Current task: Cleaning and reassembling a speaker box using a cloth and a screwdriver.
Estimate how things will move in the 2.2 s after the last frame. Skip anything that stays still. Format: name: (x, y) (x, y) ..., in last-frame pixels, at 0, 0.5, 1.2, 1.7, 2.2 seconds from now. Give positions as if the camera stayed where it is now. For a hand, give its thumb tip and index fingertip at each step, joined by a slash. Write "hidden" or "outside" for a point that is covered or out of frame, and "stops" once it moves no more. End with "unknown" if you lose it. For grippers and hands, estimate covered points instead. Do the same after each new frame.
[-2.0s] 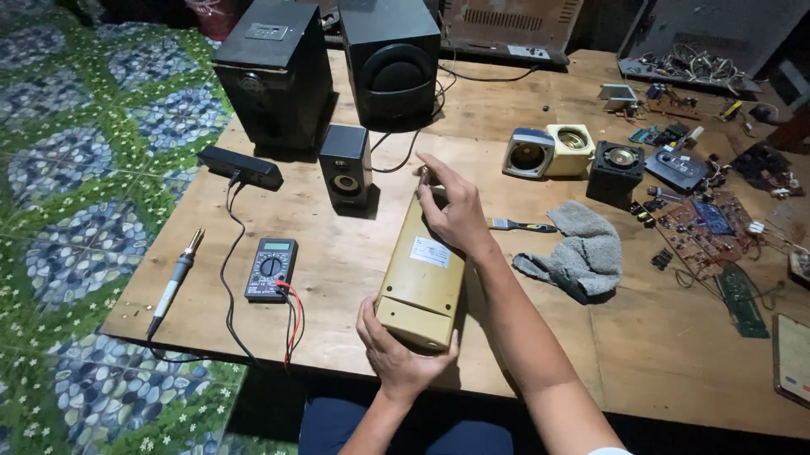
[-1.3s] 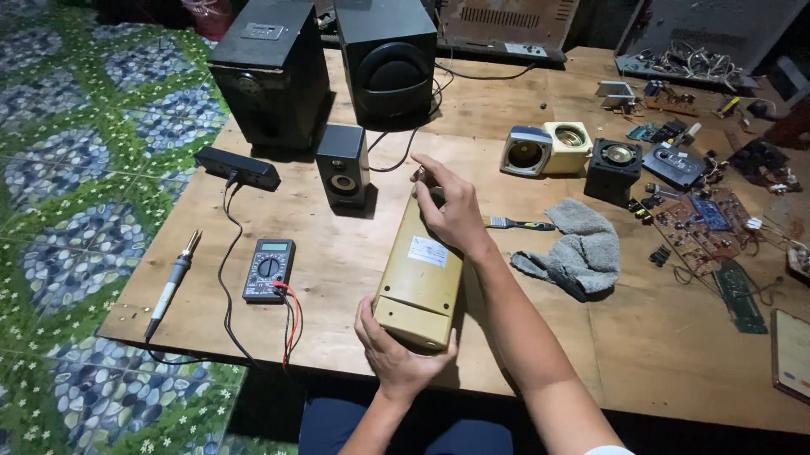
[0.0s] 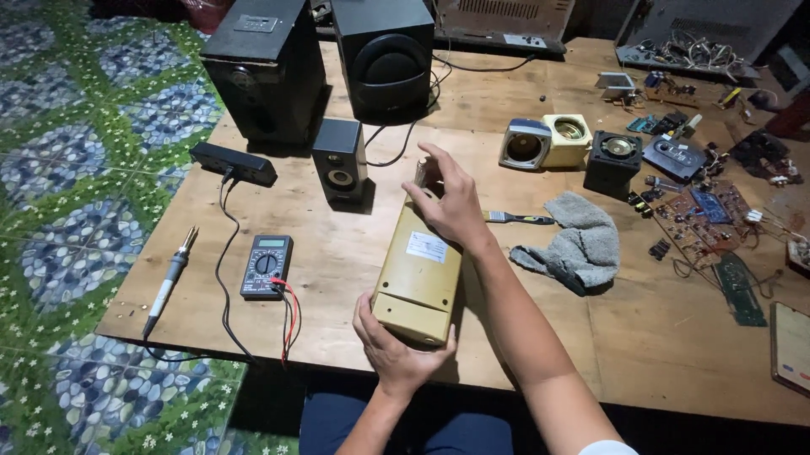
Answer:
clear-handled screwdriver: (421, 172) (420, 171) (391, 242) (383, 251) (366, 281)
left hand: (450, 325)/(365, 298) (451, 326)/(366, 298) (448, 334)/(348, 303) (445, 339)/(338, 303) (443, 335)/(339, 303)
right hand: (405, 185)/(419, 145) (413, 181)/(414, 151) (388, 247)/(388, 201) (379, 256)/(378, 219) (367, 289)/(352, 268)

